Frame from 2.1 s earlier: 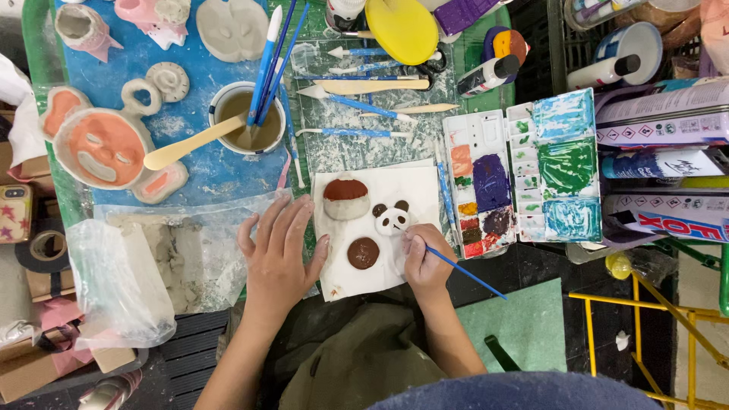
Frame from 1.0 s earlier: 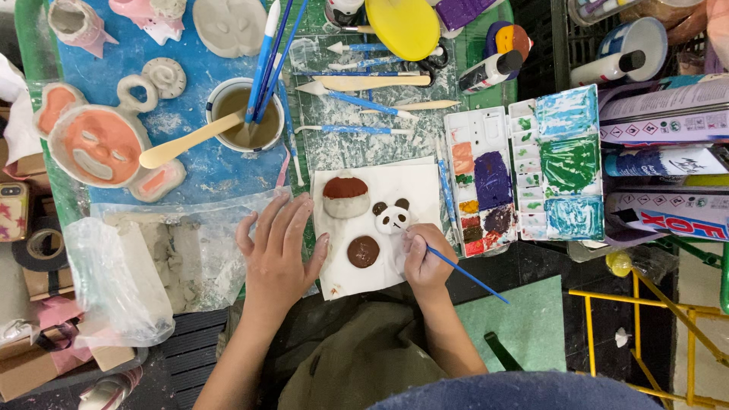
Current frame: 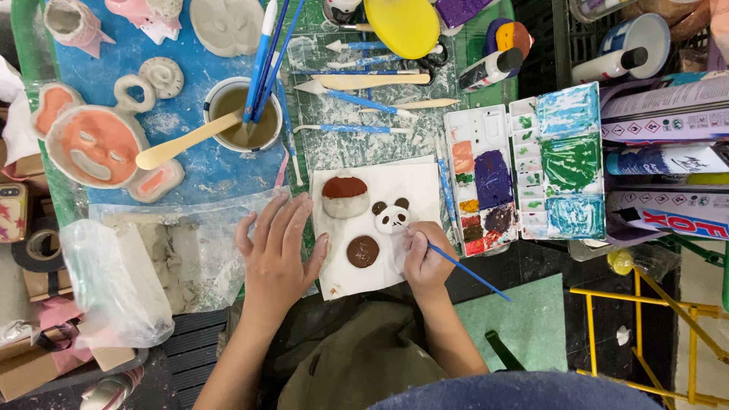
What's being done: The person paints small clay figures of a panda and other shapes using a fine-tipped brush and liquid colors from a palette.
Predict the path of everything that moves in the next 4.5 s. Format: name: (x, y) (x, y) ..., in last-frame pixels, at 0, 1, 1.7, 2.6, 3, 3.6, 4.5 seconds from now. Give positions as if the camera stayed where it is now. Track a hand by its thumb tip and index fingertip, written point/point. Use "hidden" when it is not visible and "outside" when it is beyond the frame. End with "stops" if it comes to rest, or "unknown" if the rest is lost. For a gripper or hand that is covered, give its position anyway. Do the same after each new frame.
thin blue fine-tipped paintbrush: (454, 263) (457, 261) (456, 259) (456, 257) (469, 259) (460, 253) (463, 257)

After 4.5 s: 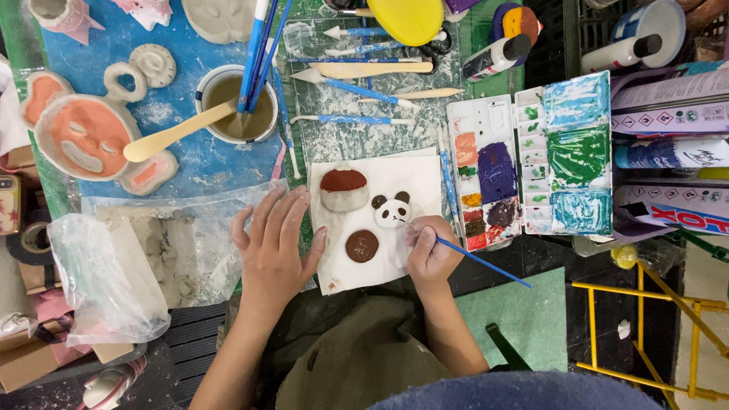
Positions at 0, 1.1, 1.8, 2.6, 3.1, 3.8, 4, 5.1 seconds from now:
thin blue fine-tipped paintbrush: (466, 254) (457, 254) (456, 253) (460, 254) (459, 249) (483, 273) (485, 274) (592, 333)
left hand: (321, 227)/(303, 199) (320, 228)/(302, 198) (320, 228)/(302, 198) (321, 227)/(301, 198) (320, 226)/(302, 198) (321, 228)/(302, 199) (319, 227)/(302, 199) (311, 238)/(300, 221)
right hand: (428, 223)/(417, 223) (418, 223)/(410, 224) (417, 223)/(407, 225) (420, 224)/(410, 223) (422, 220)/(411, 222) (454, 247)/(445, 235) (461, 238)/(464, 228) (585, 297)/(569, 277)

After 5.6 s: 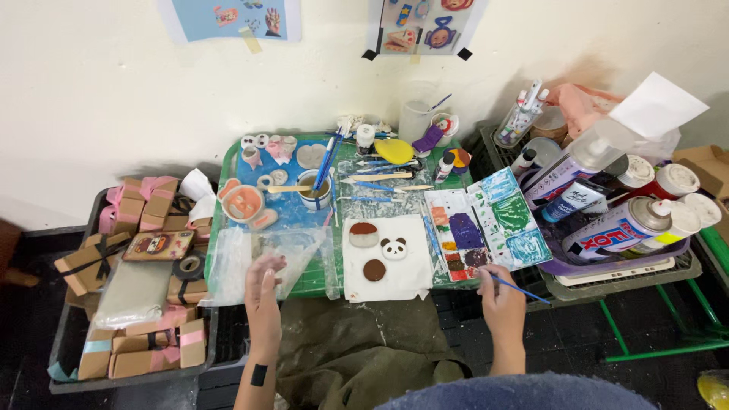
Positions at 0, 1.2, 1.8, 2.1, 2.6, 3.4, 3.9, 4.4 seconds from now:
thin blue fine-tipped paintbrush: (509, 285) (480, 286) (456, 281) (454, 281) (448, 276) (441, 285) (440, 282) (449, 278)
left hand: (270, 272)/(267, 256) (358, 275)/(358, 255) (394, 262)/(391, 244) (395, 260)/(392, 239) (402, 260)/(383, 239) (361, 239)/(361, 234) (359, 235)/(354, 225) (359, 235)/(354, 225)
right hand: (484, 273)/(485, 269) (447, 265)/(452, 268) (435, 263)/(433, 260) (433, 264)/(427, 262) (426, 263)/(422, 262) stops

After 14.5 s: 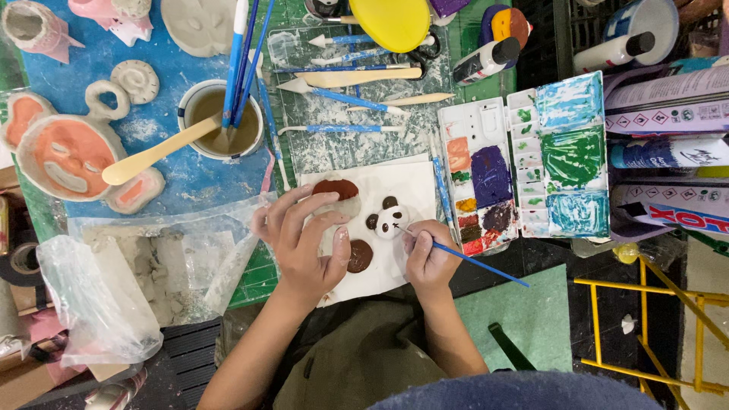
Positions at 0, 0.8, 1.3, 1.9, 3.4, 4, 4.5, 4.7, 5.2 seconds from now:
thin blue fine-tipped paintbrush: (461, 255) (470, 257) (470, 277) (501, 336) (441, 283) (441, 288) (443, 289) (453, 288) (449, 278)
clay panda face: (388, 219) (388, 219) (388, 219) (380, 219) (380, 236) stops
left hand: (343, 228)/(341, 222) (341, 224)/(339, 219) (357, 239)/(342, 225) (380, 255)/(381, 211) (314, 253)/(299, 230) stops
right hand: (424, 228)/(415, 228) (433, 234)/(426, 231) (459, 246)/(459, 231) (521, 315)/(509, 297) (414, 256)/(408, 249) (411, 257)/(408, 251) (412, 257)/(406, 253) (420, 263)/(413, 253) (415, 257)/(411, 250)

